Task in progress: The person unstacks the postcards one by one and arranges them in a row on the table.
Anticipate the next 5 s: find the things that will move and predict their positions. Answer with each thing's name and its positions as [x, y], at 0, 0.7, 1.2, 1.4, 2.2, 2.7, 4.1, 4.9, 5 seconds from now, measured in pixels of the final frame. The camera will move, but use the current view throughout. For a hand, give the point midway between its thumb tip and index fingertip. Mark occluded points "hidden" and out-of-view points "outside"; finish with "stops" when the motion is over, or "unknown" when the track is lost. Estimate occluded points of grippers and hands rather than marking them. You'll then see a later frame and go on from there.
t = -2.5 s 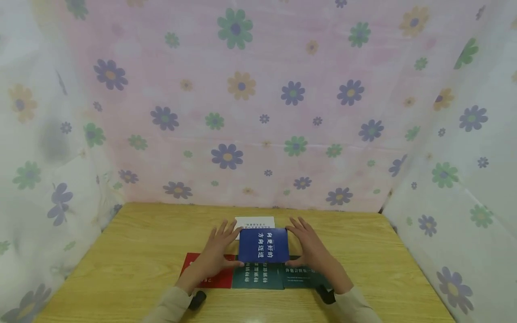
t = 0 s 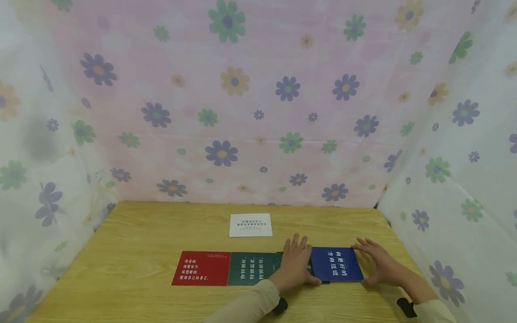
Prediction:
blue postcard: [336, 265] [349, 266] stops
left hand: [311, 264] [324, 266] [327, 265] [326, 266] [298, 261] [258, 242] [227, 226] stops
right hand: [350, 265] [364, 268] [366, 268] [365, 267] [345, 262] [304, 250] [264, 225] stops

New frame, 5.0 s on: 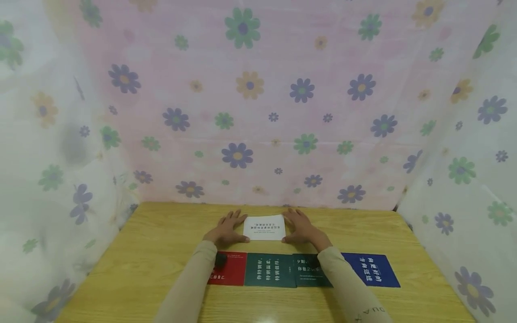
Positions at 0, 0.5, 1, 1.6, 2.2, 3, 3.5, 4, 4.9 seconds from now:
white postcard: [264, 227] [265, 226] [264, 227] [264, 225] [263, 233] [255, 241] [248, 243] [237, 248] [216, 255]
left hand: [243, 227] [242, 226] [242, 227] [241, 225] [240, 230] [231, 239] [223, 242] [213, 247] [191, 256]
right hand: [278, 226] [278, 225] [278, 227] [279, 227] [278, 235] [271, 242] [264, 245] [255, 249] [234, 255]

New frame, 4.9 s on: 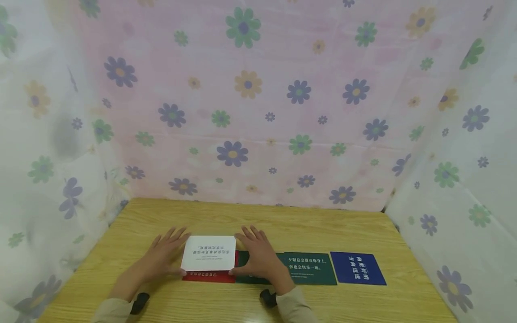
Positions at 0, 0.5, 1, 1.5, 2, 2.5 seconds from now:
white postcard: [208, 253] [195, 257] [184, 260] [173, 259] [165, 260] [160, 260]
left hand: [183, 253] [171, 259] [158, 262] [147, 261] [140, 258] [133, 259]
right hand: [227, 253] [214, 257] [202, 260] [191, 261] [182, 261] [178, 262]

